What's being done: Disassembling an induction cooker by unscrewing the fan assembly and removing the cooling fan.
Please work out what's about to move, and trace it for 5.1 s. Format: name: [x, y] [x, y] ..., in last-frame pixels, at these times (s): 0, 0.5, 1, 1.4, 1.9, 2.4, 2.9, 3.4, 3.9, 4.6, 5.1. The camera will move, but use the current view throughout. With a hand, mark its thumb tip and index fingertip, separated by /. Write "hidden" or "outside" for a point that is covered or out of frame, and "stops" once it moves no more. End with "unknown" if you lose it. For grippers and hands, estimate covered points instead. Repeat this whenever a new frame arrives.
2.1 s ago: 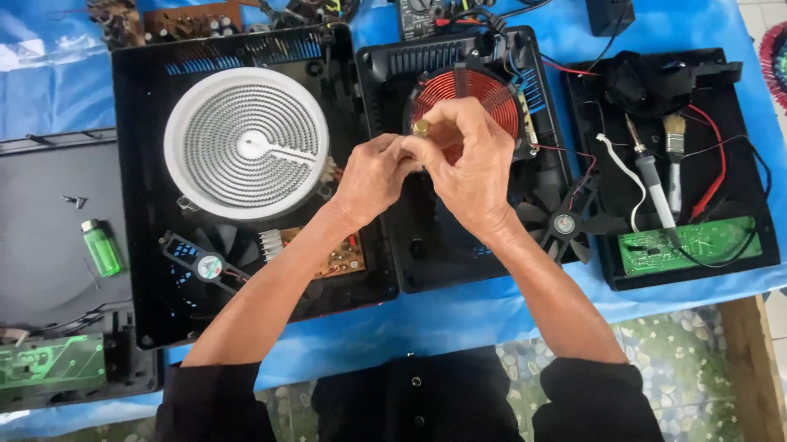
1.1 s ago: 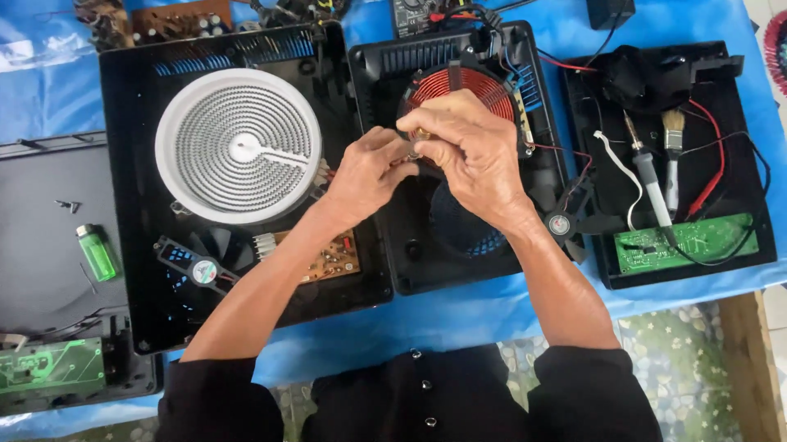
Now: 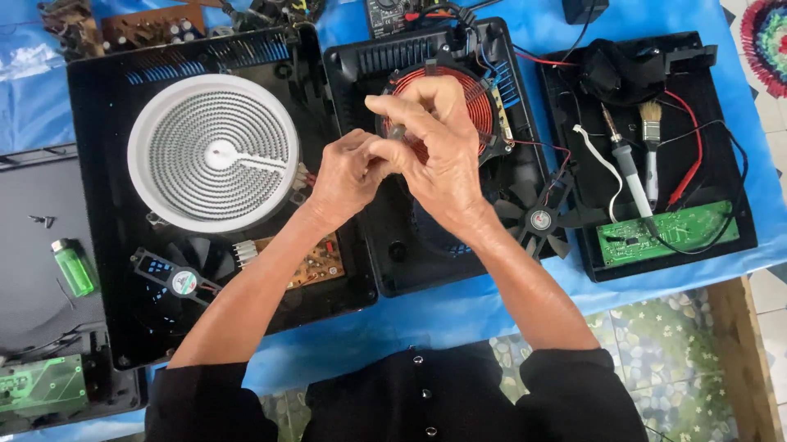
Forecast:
screwdriver with gold-capped handle: [396, 131] [389, 141] [395, 141] [390, 137] [386, 137] [389, 131] [376, 150] [397, 144] [472, 129] [549, 131] [547, 117]
left hand: [390, 157]/[382, 159] [393, 158]/[373, 169] [402, 163]/[370, 170] [396, 155]/[376, 163] [394, 159]/[375, 164] [402, 162]/[384, 166] [403, 164]/[382, 165] [400, 160]/[375, 169] [389, 148]/[385, 155] [505, 140]/[511, 128] [509, 142]/[496, 150]
right hand: [374, 132]/[371, 101] [391, 140]/[369, 115] [395, 128]/[375, 103] [376, 134]/[385, 118] [375, 138]/[374, 113] [377, 127]/[375, 102] [368, 128]/[364, 103] [368, 149]/[378, 118] [473, 127]/[484, 103] [554, 112]/[561, 96] [547, 112]/[546, 96]

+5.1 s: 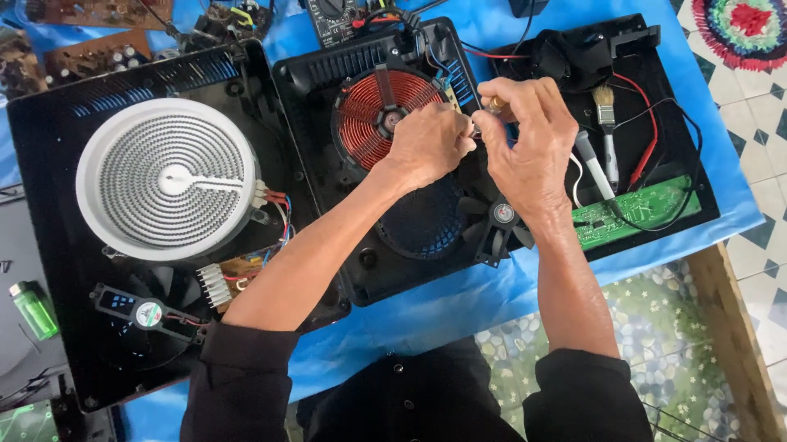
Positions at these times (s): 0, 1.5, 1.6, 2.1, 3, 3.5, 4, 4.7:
left hand: [466, 139]/[453, 148] [481, 126]/[474, 126] [484, 127]/[472, 125] [488, 133]/[470, 138] [495, 137]/[485, 115] [484, 140]/[477, 123] [489, 140]/[473, 135] [483, 141]/[457, 139]
right hand: [486, 107]/[482, 92] [501, 95]/[490, 71] [512, 82]/[495, 76] [511, 54]/[500, 89] [494, 106]/[513, 95] [498, 106]/[514, 92] [467, 98]/[467, 76] [480, 92]/[490, 68]

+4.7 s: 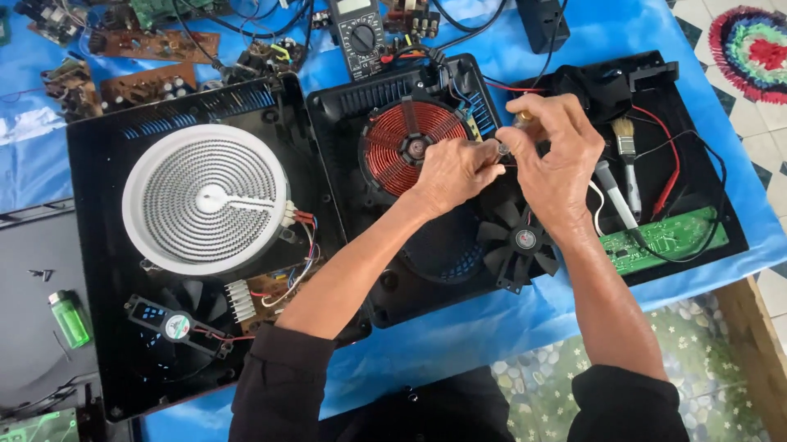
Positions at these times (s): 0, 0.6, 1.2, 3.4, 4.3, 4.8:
screwdriver with gold-capped handle: [510, 135] [508, 146] [504, 145] hidden hidden [432, 158]
left hand: [503, 169]/[477, 167] [498, 171]/[475, 175] [493, 169]/[473, 174] [457, 107]/[455, 117] outside/[9, 265] [9, 287]/[29, 274]
right hand: [501, 124]/[512, 102] [504, 121]/[504, 94] [516, 115]/[503, 96] unknown

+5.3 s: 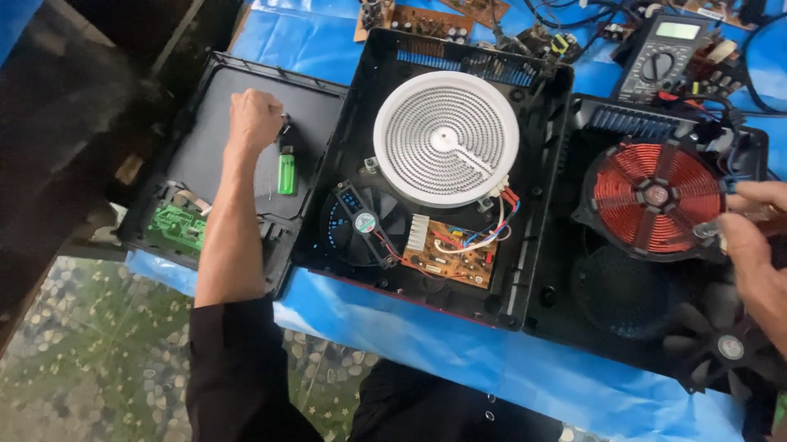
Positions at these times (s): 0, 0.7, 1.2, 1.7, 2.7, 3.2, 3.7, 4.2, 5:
screwdriver with gold-capped handle: [713, 228] [707, 232] hidden hidden [775, 81] [778, 84] outside outside outside
left hand: [260, 129]/[262, 113] [239, 137]/[253, 135] [268, 75]/[254, 82] [664, 87]/[685, 65] [685, 128]/[679, 132] [691, 122]/[676, 134] [681, 124]/[685, 133] [764, 109]/[728, 122] outside/[756, 111]

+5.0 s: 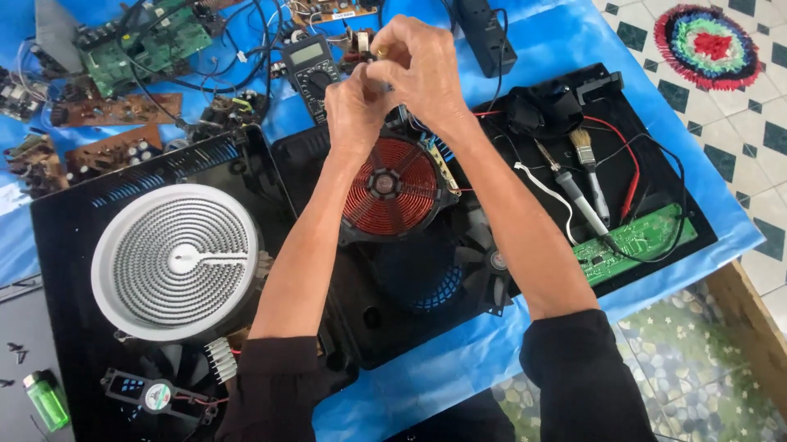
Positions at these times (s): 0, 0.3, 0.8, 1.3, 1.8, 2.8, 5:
left hand: [401, 83]/[380, 88] [382, 83]/[383, 93] [380, 96]/[388, 92] [376, 96]/[384, 89] [376, 98]/[379, 99] [378, 118]/[380, 113] [10, 317]/[15, 327]
right hand: [374, 62]/[379, 56] [374, 62]/[365, 32] [392, 64]/[368, 28] [394, 57]/[364, 44] [381, 64]/[379, 33] [369, 69]/[371, 47] unknown

